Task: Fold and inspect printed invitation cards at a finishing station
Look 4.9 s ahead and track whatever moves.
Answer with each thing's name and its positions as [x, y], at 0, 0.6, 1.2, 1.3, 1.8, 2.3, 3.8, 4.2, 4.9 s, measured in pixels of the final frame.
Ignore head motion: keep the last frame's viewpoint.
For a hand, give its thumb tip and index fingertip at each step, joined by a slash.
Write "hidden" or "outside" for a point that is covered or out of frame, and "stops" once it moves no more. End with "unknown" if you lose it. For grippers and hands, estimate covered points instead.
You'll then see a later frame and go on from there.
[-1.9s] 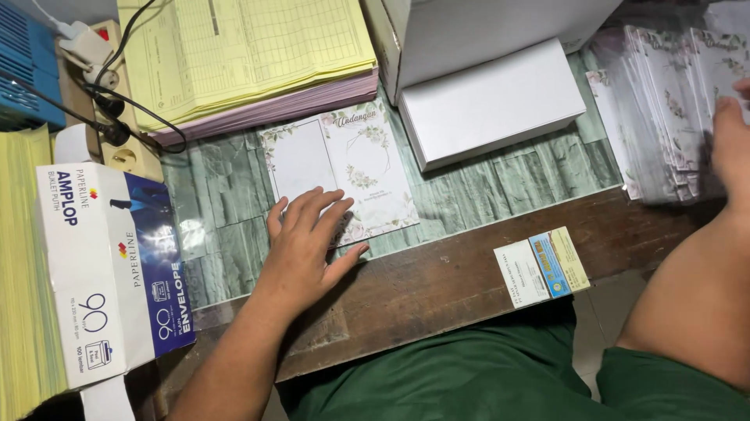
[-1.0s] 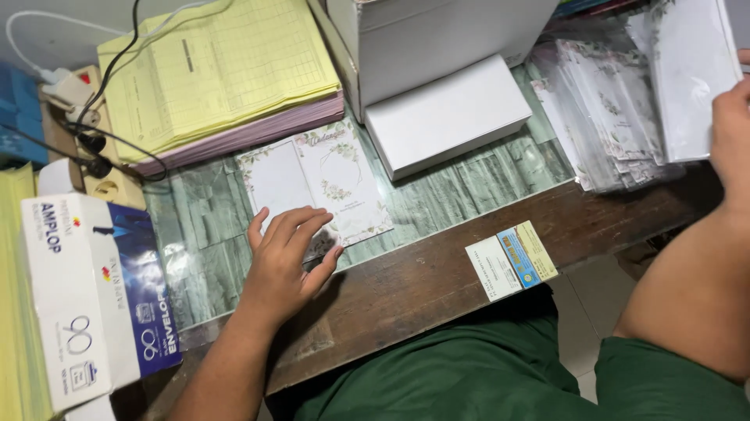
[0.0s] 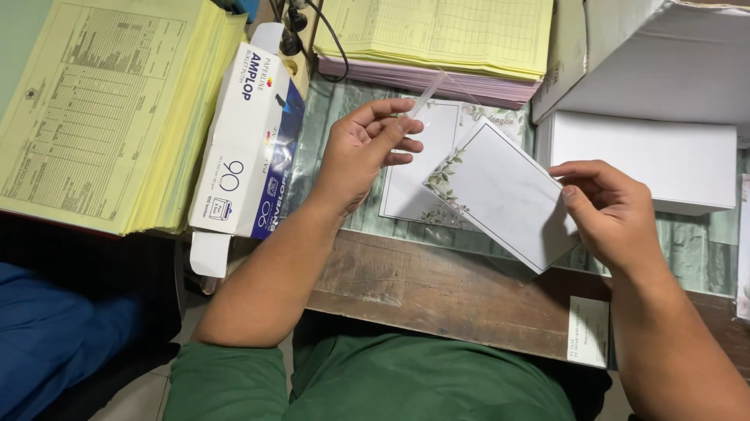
folded floral invitation card: [506, 195] [517, 201] [497, 216] [493, 214] [427, 122] [389, 55] [607, 171] [591, 174] [581, 175]
clear plastic sleeve: [498, 187] [508, 196] [493, 215] [491, 215] [539, 211] [504, 182] [441, 160] [358, 192] [327, 180]
left hand: [409, 124]/[412, 108] [425, 162]/[414, 153] [442, 196]/[442, 199] [438, 189]/[439, 191] [339, 95]/[343, 103] [337, 108]/[332, 78] [398, 175]/[392, 128] [299, 198]/[268, 183] [318, 226]/[272, 185]
right hand: [566, 188]/[554, 174] [576, 189]/[565, 177] [552, 202]/[543, 188] [550, 205]/[542, 188] [564, 182]/[562, 163] [572, 178]/[580, 159] [590, 205]/[546, 172] [572, 206]/[514, 182] [565, 206]/[512, 184]

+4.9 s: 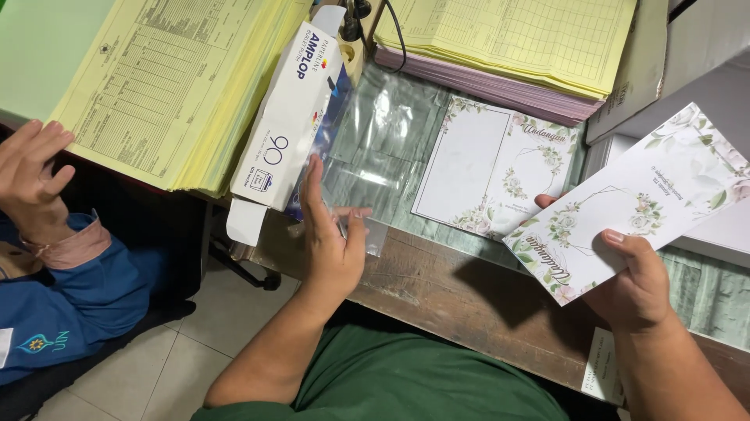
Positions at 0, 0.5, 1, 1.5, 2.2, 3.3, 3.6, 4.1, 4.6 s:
folded floral invitation card: [629, 203] [626, 205] [624, 205] [626, 207] [615, 210] [585, 217] [532, 227] [539, 214] [533, 240]
clear plastic sleeve: [369, 170] [361, 177] [356, 176] [363, 180] [355, 167] [372, 158] [368, 144] stops
left hand: [351, 213]/[315, 166] [353, 204]/[302, 154] [351, 202]/[287, 162] [350, 246]/[358, 193] [310, 229]/[333, 195] [398, 212]/[402, 183] [481, 252]/[486, 206] [533, 304]/[524, 240] [537, 336]/[512, 247]
right hand: [607, 233]/[553, 202] [607, 236]/[556, 202] [601, 236]/[556, 201] [600, 238]/[555, 211] [597, 241]/[594, 248] [566, 249]/[566, 227] [525, 263]/[530, 216] [531, 286]/[560, 200] [534, 308]/[556, 200]

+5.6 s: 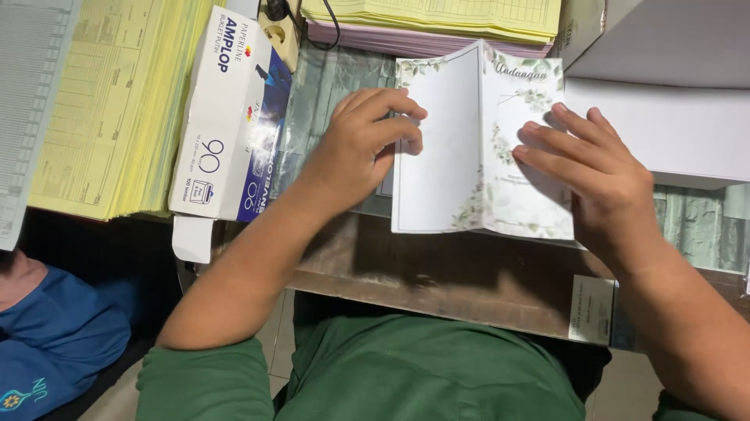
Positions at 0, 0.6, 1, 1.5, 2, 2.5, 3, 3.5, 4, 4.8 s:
folded floral invitation card: [482, 143] [456, 134] stops
left hand: [390, 146]/[414, 151] [389, 125]/[400, 121] [403, 138]/[414, 126] [439, 196]/[453, 160] [446, 204]/[451, 160] [447, 244]/[445, 208] [443, 245]/[442, 208] [448, 232]/[430, 224] [450, 201]/[456, 154] [460, 220]/[450, 197]
right hand: [530, 173]/[520, 152] [511, 165]/[490, 152] [515, 173]/[490, 148] [517, 178]/[486, 146] [478, 124]/[457, 95] [481, 102]/[458, 89] [472, 143]/[454, 124] [483, 102]/[461, 89] [461, 125]/[461, 86] [460, 124]/[463, 86]

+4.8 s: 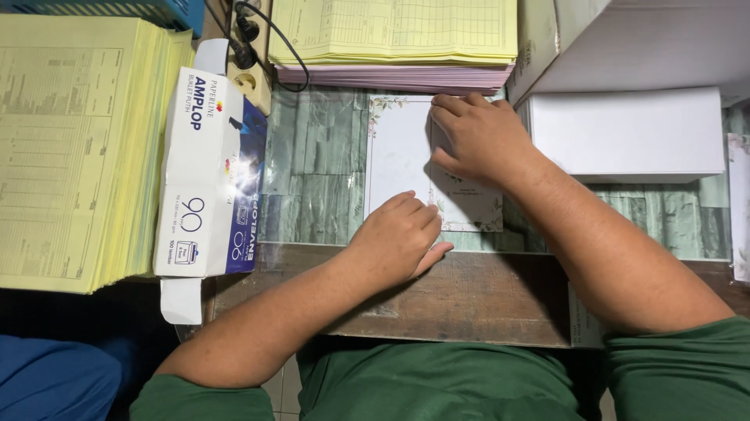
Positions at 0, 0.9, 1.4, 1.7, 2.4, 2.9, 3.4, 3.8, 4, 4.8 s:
folded floral invitation card: hidden hidden hidden hidden [501, 220] [498, 232] [492, 235] [491, 245] [487, 246] [363, 137]
clear plastic sleeve: hidden hidden hidden hidden [481, 201] [485, 221] [479, 222] [481, 232] [480, 236] [492, 221]
left hand: [451, 246]/[438, 223] [452, 236]/[455, 226] [449, 232]/[451, 226] [445, 236]/[454, 213] [396, 174]/[393, 159] [409, 201]/[420, 208] [401, 195]/[416, 209] [408, 224]/[414, 217] [411, 227]/[414, 220] [275, 146]/[289, 107]
right hand: [438, 151]/[437, 114] outside unknown

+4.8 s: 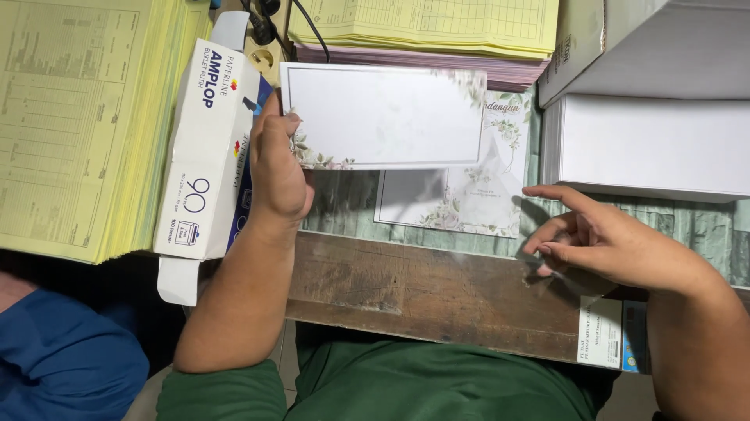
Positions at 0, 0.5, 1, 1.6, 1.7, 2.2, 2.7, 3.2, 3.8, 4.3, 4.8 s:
folded floral invitation card: [383, 117] [484, 163] [540, 189] [705, 213] [711, 211] [613, 234] [576, 222] [615, 198] [602, 194] stops
clear plastic sleeve: [510, 216] [512, 247] [508, 215] [576, 216] [579, 217] [540, 234] [501, 244] [325, 192] [317, 185] [313, 196] [313, 168]
left hand: [290, 119]/[308, 79] [401, 197]/[410, 180] [449, 266]/[461, 206] [443, 232]/[448, 191] [445, 231]/[450, 191] [448, 257]/[446, 219] [466, 278]/[465, 263] [289, 222]/[302, 204] [302, 240]/[320, 207] [330, 251]/[334, 211] [360, 246]/[357, 217]
right hand: [549, 247]/[520, 194] [556, 230]/[517, 219] [578, 214]/[584, 237] [689, 224]/[634, 170] [693, 226]/[637, 181] [661, 239]/[620, 203] [613, 236]/[580, 201] [648, 215]/[617, 147] [631, 215]/[603, 153] [624, 219]/[588, 182] [627, 216]/[592, 171]

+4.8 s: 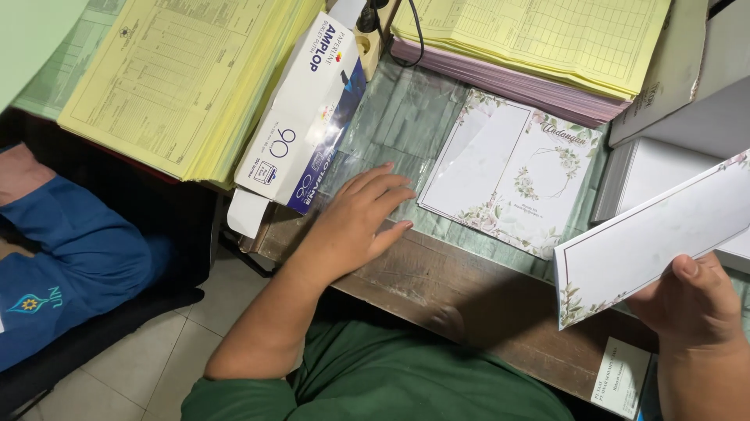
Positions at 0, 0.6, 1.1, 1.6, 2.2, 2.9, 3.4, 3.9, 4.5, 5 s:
folded floral invitation card: [659, 236] [656, 232] [624, 203] [586, 185] [567, 144] [603, 170] [593, 171] [548, 133] [517, 174] [515, 169]
left hand: [410, 227]/[414, 199] [404, 238]/[396, 198] [453, 253]/[451, 190] [553, 271]/[563, 150] [492, 175]/[526, 123] [515, 183]/[522, 117] [518, 198]/[523, 125] [480, 147]/[459, 74] [463, 180]/[474, 152] [495, 206]/[501, 171]
right hand: [679, 259]/[651, 211] [672, 256]/[642, 208] [628, 245]/[621, 245] [567, 238]/[575, 190] [601, 180]/[648, 140] [585, 216]/[581, 194] [586, 210]/[573, 178] [584, 190]/[671, 103] [556, 228]/[553, 175] [558, 225]/[551, 195]

